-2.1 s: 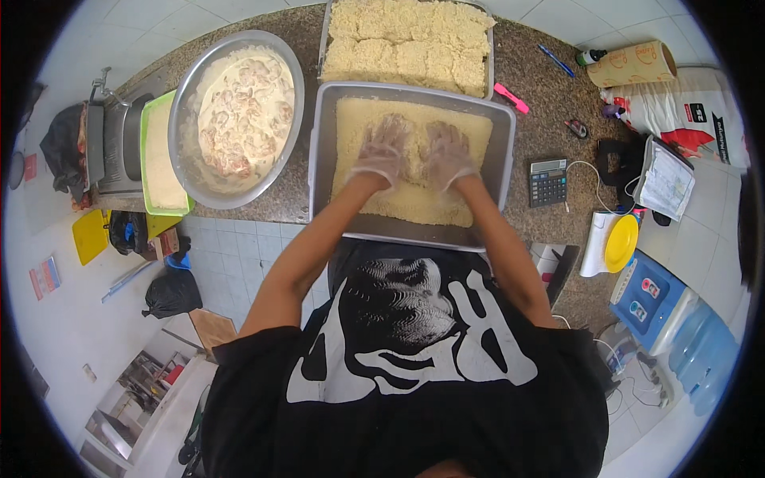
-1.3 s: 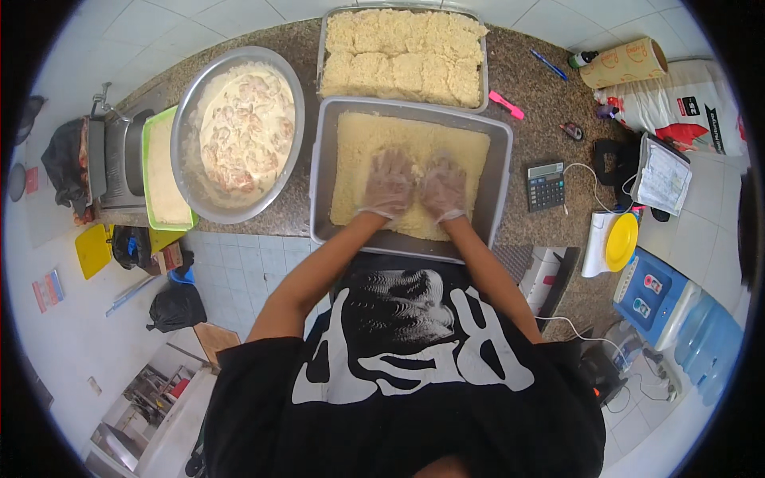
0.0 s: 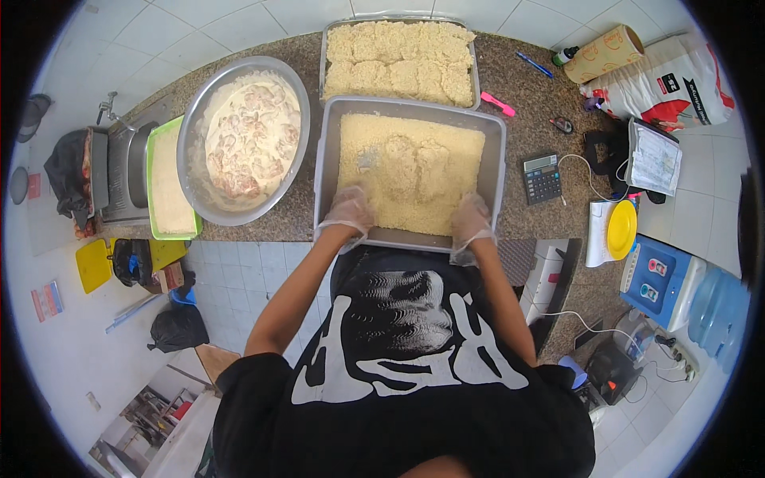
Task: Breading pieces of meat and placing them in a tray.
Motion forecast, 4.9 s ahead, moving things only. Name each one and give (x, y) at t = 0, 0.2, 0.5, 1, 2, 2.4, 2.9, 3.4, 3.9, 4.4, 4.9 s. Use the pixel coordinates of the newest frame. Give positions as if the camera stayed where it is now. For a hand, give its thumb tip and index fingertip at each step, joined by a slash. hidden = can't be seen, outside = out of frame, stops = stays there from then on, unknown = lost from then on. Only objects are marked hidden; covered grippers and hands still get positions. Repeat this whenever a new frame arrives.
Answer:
breaded meat piece: (400, 165) (400, 165) (400, 165) (400, 165) (400, 165) (400, 165) hidden hidden hidden (386, 159) (351, 77)
left hand: (365, 214)/(372, 205) (397, 203)/(397, 206) (402, 154)/(395, 145) (419, 161)/(414, 144) (397, 128)/(398, 116) (372, 198)/(363, 189) (367, 171)/(355, 170) (359, 174)/(353, 167) (359, 169)/(355, 161) (369, 143)/(349, 128) (362, 148)/(350, 134)
right hand: (454, 218)/(452, 208) (445, 213)/(446, 201) (447, 166)/(447, 161) (421, 163)/(427, 145) (420, 160)/(421, 143) (449, 187)/(460, 176) (391, 164)/(386, 160) (360, 171)/(357, 153) (360, 156)/(356, 138) (404, 170)/(393, 142) (342, 51)/(344, 40)

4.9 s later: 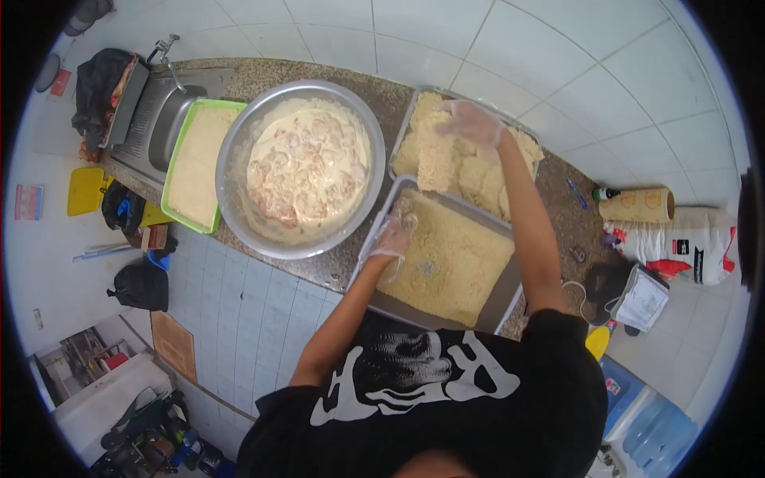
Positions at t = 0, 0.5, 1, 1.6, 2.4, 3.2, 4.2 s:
breaded meat piece: (438, 161) (436, 112) stops
breaded meat piece: hidden hidden hidden (459, 259) (449, 248) (439, 230) (454, 242)
left hand: (411, 221)/(403, 200) (414, 232)/(411, 211) (419, 287)/(413, 274) (431, 256)/(417, 237) (424, 293)/(421, 288) (396, 251)/(391, 239) (407, 257)/(404, 242)
right hand: (439, 130)/(441, 114) (436, 103)/(442, 98) (474, 288)/(477, 282) (452, 253)/(456, 247) (467, 300)/(471, 290) (425, 226)/(429, 211) (447, 247)/(449, 233)

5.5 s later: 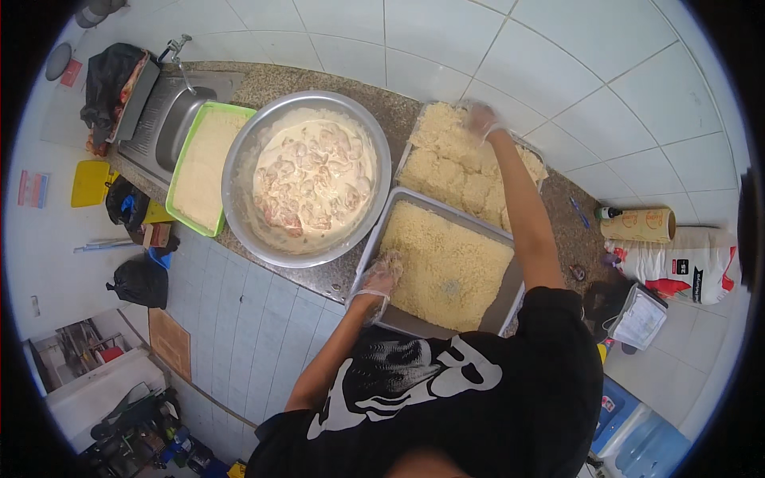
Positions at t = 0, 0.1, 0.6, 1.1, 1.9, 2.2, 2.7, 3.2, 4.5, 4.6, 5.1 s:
breaded meat piece: hidden hidden hidden hidden (277, 176) (267, 174) (275, 172) (266, 169) hidden hidden (432, 241)
breaded meat piece: hidden hidden hidden hidden (340, 147) (339, 139) (332, 137) (349, 145) hidden hidden (462, 258)
left hand: (397, 270)/(397, 257) (398, 272)/(399, 259) (385, 263)/(389, 253) (404, 267)/(413, 257) (284, 182)/(282, 172) (277, 172)/(274, 170) (279, 171)/(276, 166) (281, 169)/(272, 157) (441, 262)/(435, 246) (446, 257)/(451, 234) (433, 254)/(441, 228)
right hand: (458, 121)/(468, 107) (458, 121)/(467, 111) (445, 147)/(448, 152) (329, 155)/(337, 143) (334, 158)/(340, 144) (332, 149)/(341, 137) (330, 150)/(337, 135) (343, 151)/(349, 135) (462, 287)/(474, 269) (450, 271)/(466, 252) (451, 269)/(465, 246)

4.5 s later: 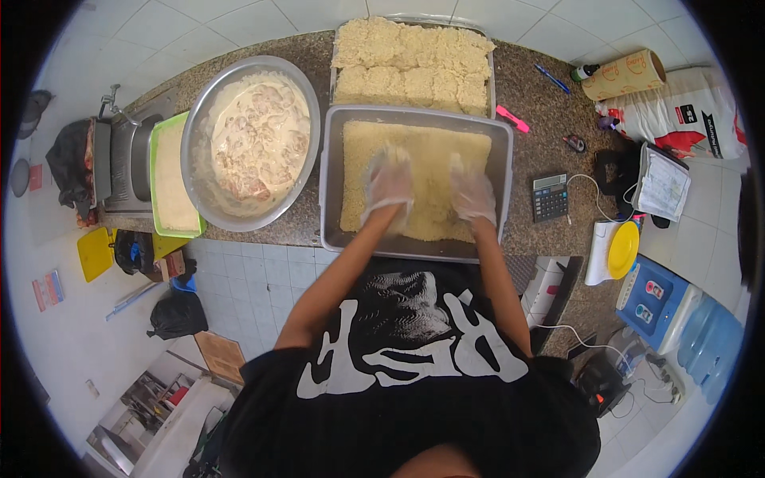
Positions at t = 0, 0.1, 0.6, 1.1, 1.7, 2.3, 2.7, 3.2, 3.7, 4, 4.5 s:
breaded meat piece: hidden hidden (400, 155) (409, 172) hidden hidden (402, 168) (393, 180) (384, 176) (379, 173) (371, 170)
breaded meat piece: hidden hidden (437, 161) (437, 170) hidden hidden (435, 170) (430, 179) hidden hidden hidden
left hand: (414, 172)/(404, 159) (417, 165)/(413, 140) (406, 168)/(404, 139) (405, 189)/(406, 156) (407, 176)/(402, 167) (409, 163)/(403, 148) (419, 178)/(409, 151) (374, 207)/(366, 194) (357, 191)/(353, 185) (359, 193)/(353, 179) (359, 189)/(354, 171)
right hand: (450, 192)/(457, 170) (429, 179)/(439, 154) (428, 176)/(436, 148) (439, 183)/(436, 171) (451, 173)/(452, 169) (412, 160)/(418, 139) (420, 177)/(418, 150) (457, 215)/(459, 201) (366, 165)/(369, 159) (361, 170)/(358, 148) (364, 188)/(359, 164)

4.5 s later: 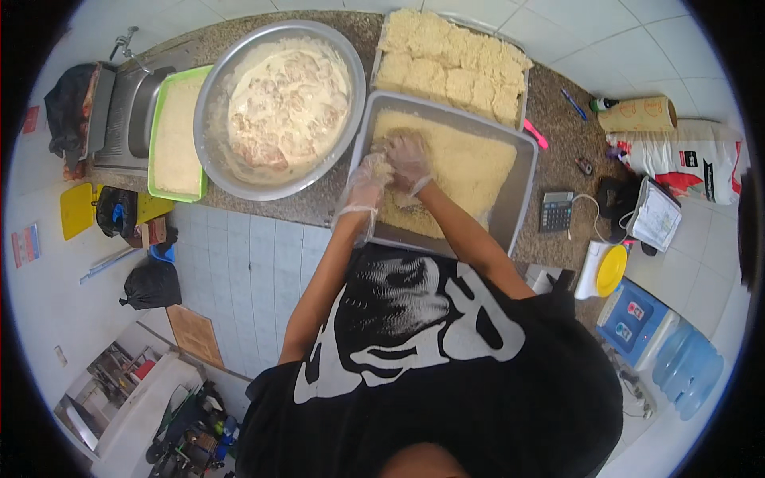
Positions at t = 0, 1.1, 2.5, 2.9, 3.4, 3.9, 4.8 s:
breaded meat piece: (396, 158) (425, 159) (459, 43) stops
breaded meat piece: hidden hidden hidden (448, 167) (448, 167) (445, 157) (431, 181)
left hand: (388, 174)/(385, 155) (391, 170)/(389, 156) (401, 173)/(403, 150) (410, 189)/(409, 179) (432, 222)/(434, 217) (400, 177)/(393, 164) (395, 181)/(392, 167)
right hand: (387, 174)/(387, 150) (430, 170)/(422, 156) (469, 133)/(474, 129) (448, 179)/(454, 160) (458, 223)/(461, 208) (429, 153)/(435, 140) (436, 186)/(433, 168)

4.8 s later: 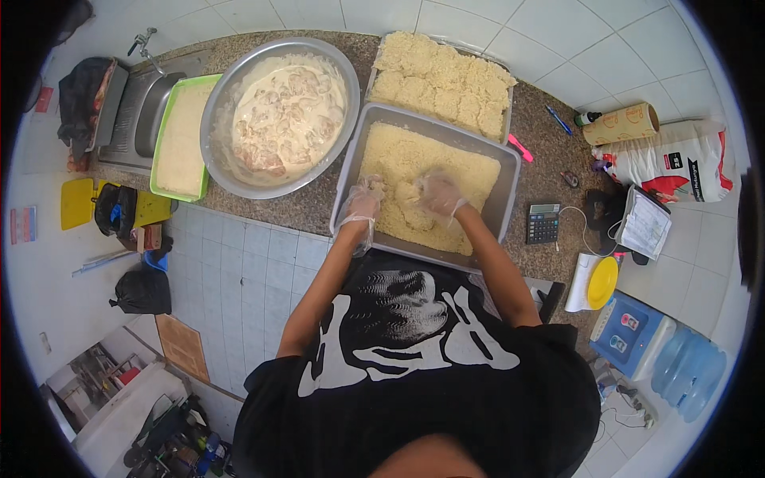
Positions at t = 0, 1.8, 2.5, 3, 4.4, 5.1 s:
breaded meat piece: (412, 195) (453, 68) stops
battered meat piece: hidden hidden (268, 171) (270, 159) (425, 167) (422, 170)
left hand: (376, 194)/(374, 182) (467, 168)/(469, 152) (248, 157)/(249, 154) (242, 152)/(237, 151) (421, 198)/(411, 203) (413, 185)/(415, 161)
right hand: (417, 200)/(414, 183) (463, 178)/(451, 170) (280, 161)/(283, 160) (275, 162)/(281, 155) (438, 224)/(439, 208) (424, 182)/(434, 162)

